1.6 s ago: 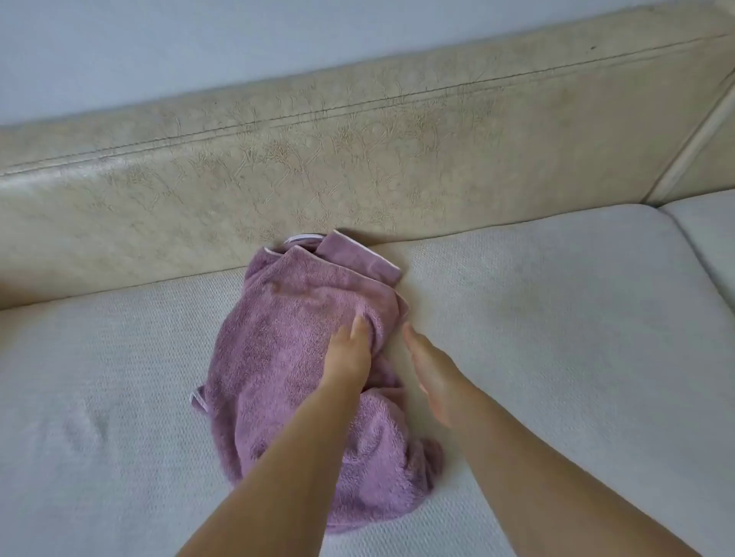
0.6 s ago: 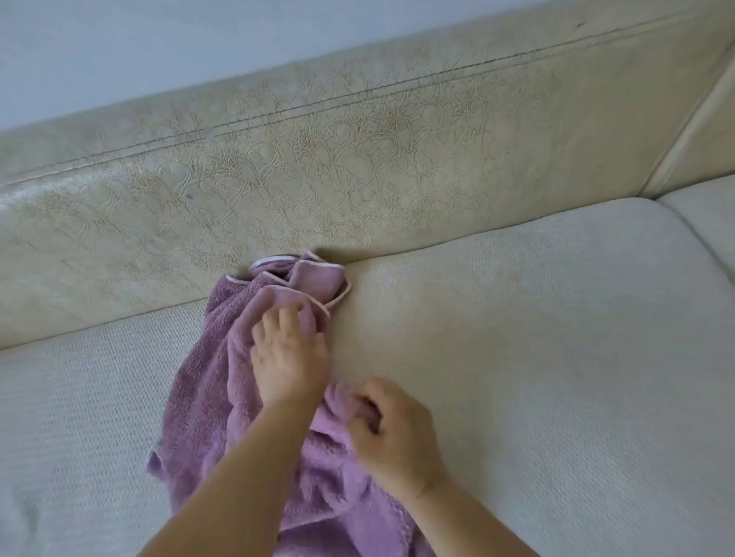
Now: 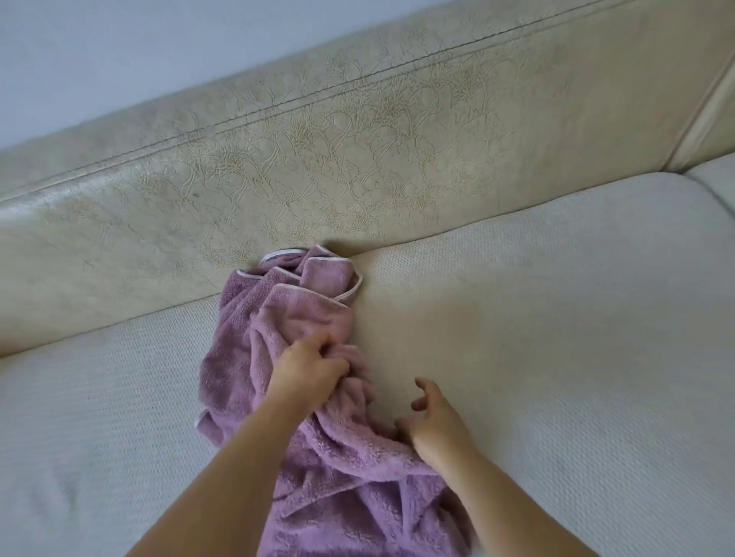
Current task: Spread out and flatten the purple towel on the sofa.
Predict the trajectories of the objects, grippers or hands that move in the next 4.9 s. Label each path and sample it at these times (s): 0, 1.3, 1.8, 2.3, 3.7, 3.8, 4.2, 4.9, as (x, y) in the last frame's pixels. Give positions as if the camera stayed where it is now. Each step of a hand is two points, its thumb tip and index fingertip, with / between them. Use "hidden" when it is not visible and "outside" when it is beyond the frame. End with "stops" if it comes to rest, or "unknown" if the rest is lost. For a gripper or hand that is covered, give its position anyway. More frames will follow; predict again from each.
purple towel with white trim: (316, 425) (366, 380) (421, 374) (390, 377) (518, 374) (537, 370) (579, 348) (613, 293)
left hand: (343, 361)/(343, 359) (453, 369)/(435, 346) (515, 386)/(527, 397) (508, 347)/(492, 333) (681, 363)/(633, 341) (700, 392)/(664, 380) (732, 320)/(728, 319) (720, 284)/(689, 284)
right hand: (397, 418)/(412, 374) (445, 396)/(440, 405) (533, 358)/(515, 364) (510, 439)/(510, 459) (731, 421)/(734, 412) (722, 420)/(733, 413) outside outside

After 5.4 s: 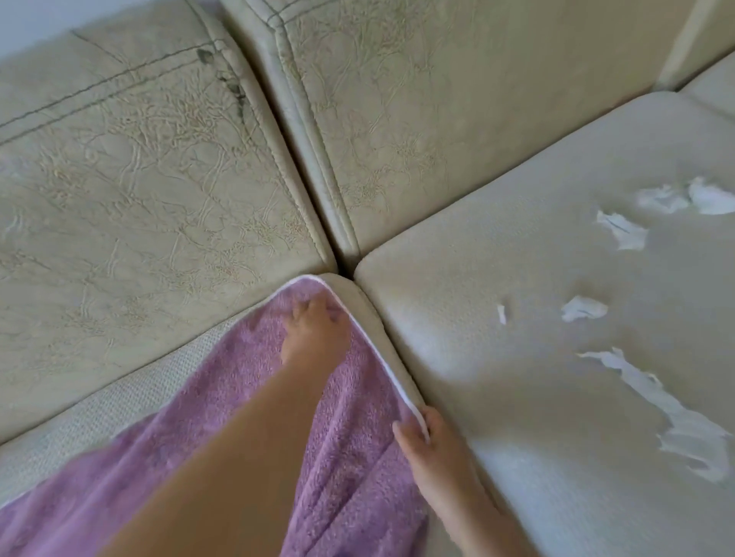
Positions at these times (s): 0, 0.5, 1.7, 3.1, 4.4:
purple towel with white trim: (212, 442) (308, 447) outside outside outside
left hand: (339, 312)/(334, 306) (323, 286)/(319, 289) (425, 533)/(422, 528) outside outside
right hand: (398, 419)/(401, 423) (407, 405)/(416, 428) (419, 549)/(428, 543) outside outside

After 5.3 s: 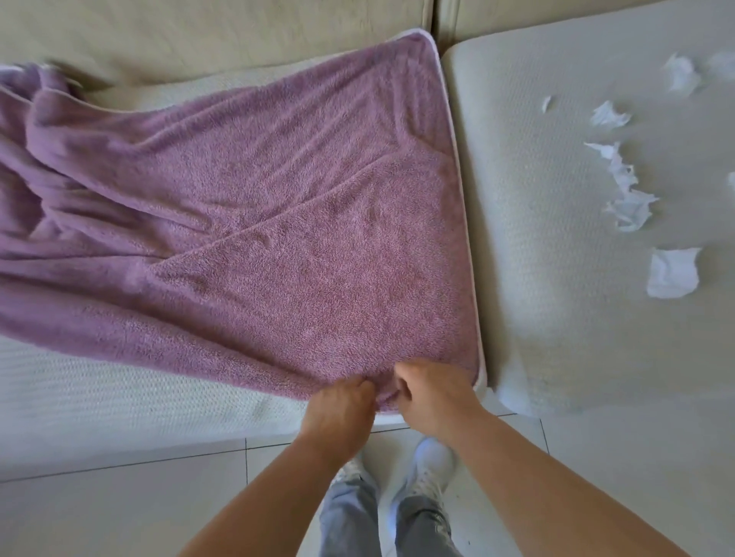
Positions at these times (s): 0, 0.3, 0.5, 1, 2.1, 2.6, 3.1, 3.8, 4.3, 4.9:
purple towel with white trim: (230, 230) (220, 229) (220, 229) (204, 226) (171, 246) (185, 249) (221, 255) (244, 245) (194, 265) (102, 260)
left hand: (370, 392)/(368, 392) (324, 389)/(328, 389) (261, 414)/(275, 396) (204, 348)/(196, 309) (105, 384)/(108, 383) (185, 417)/(202, 402) (337, 374)/(356, 342) (388, 368)/(397, 322) (217, 371)/(219, 329) outside
right hand: (399, 388)/(398, 382) (336, 396)/(330, 388) (286, 392)/(281, 383) (232, 344)/(233, 342) (176, 397)/(185, 391) (256, 408)/(261, 403) (458, 387)/(465, 370) (480, 374)/(490, 359) (244, 364)/(242, 346) (16, 368)/(12, 328)

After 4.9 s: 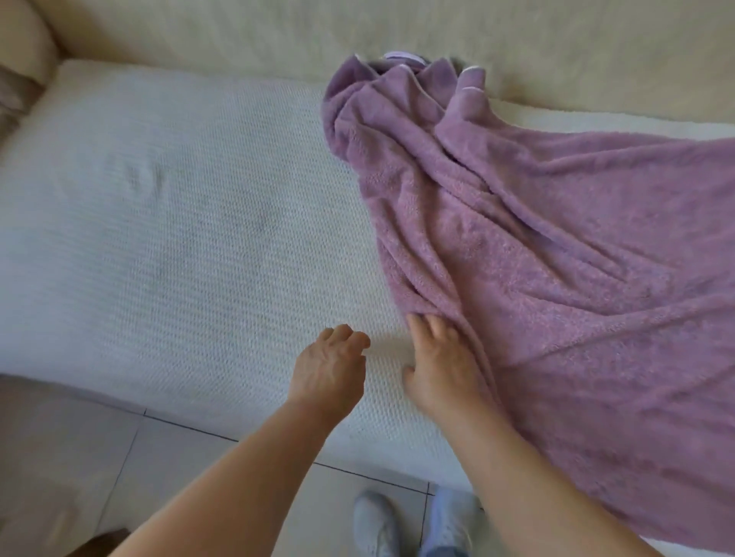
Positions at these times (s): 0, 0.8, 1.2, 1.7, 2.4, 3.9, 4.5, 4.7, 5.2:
purple towel with white trim: (546, 281) (565, 233) (519, 201) (452, 181) (514, 182) (467, 228) (406, 211) (350, 196) (326, 202)
left hand: (363, 347)/(370, 330) (383, 226)/(384, 233) (373, 303)/(387, 300) (300, 225)/(311, 221) (384, 189)/(392, 195) (191, 265)/(180, 252) (286, 186)/(281, 188) (177, 199)/(167, 205) (191, 174)/(194, 165)
right hand: (409, 362)/(409, 317) (445, 308)/(457, 296) (411, 213)/(422, 221) (350, 172)/(358, 186) (450, 179)/(439, 173) (434, 177)/(429, 168) (308, 134)/(316, 119) (294, 146)/(321, 138) (257, 162)/(282, 139)

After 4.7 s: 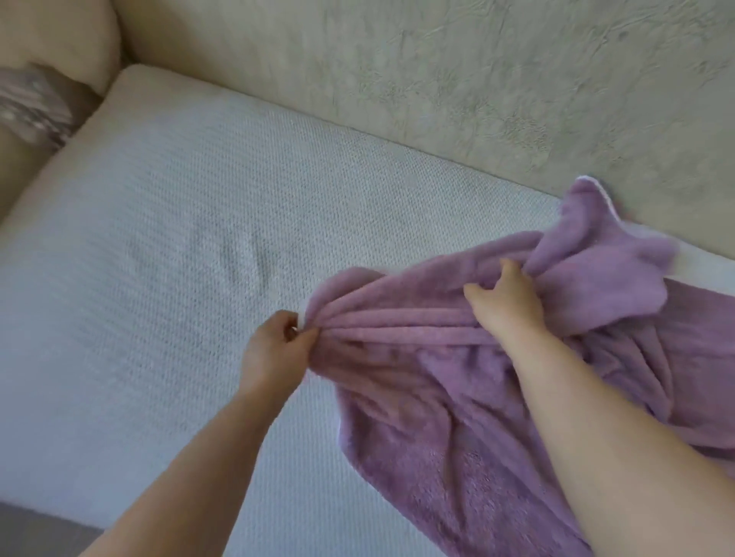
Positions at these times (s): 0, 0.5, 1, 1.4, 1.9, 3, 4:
purple towel with white trim: (546, 373) (485, 354) (364, 332) (361, 340) (384, 360) (529, 463) (497, 470)
left hand: (316, 331)/(307, 343) (324, 286)/(323, 267) (227, 297)/(248, 287) (102, 342)/(91, 344) (74, 362)/(79, 345) outside/(345, 530) (272, 516)/(282, 512)
right hand: (469, 283)/(494, 270) (408, 283)/(435, 252) (296, 196)/(295, 192) (237, 292)/(238, 287) (237, 412)/(239, 381) outside outside

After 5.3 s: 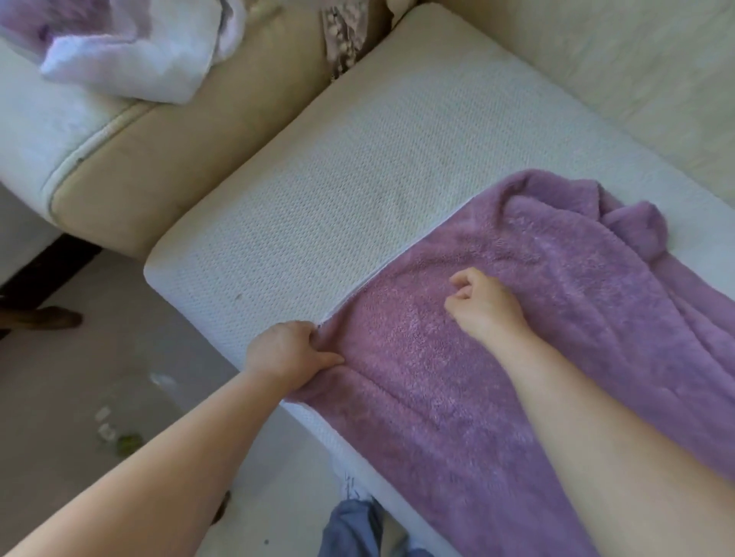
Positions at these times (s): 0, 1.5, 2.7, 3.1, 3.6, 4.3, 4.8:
purple towel with white trim: (540, 390) (511, 310) (626, 376) (655, 295) (647, 296) (634, 294) (608, 312)
left hand: (343, 354)/(309, 350) (404, 240)/(390, 219) (535, 244)/(529, 240) (589, 60)/(577, 74) (594, 118)/(620, 85) (552, 127)/(538, 102) (460, 215)/(435, 204)
right hand: (449, 298)/(447, 282) (478, 173)/(476, 140) (684, 305)/(670, 315) outside (658, 204)/(680, 180) (650, 210)/(673, 182) (490, 250)/(496, 209)

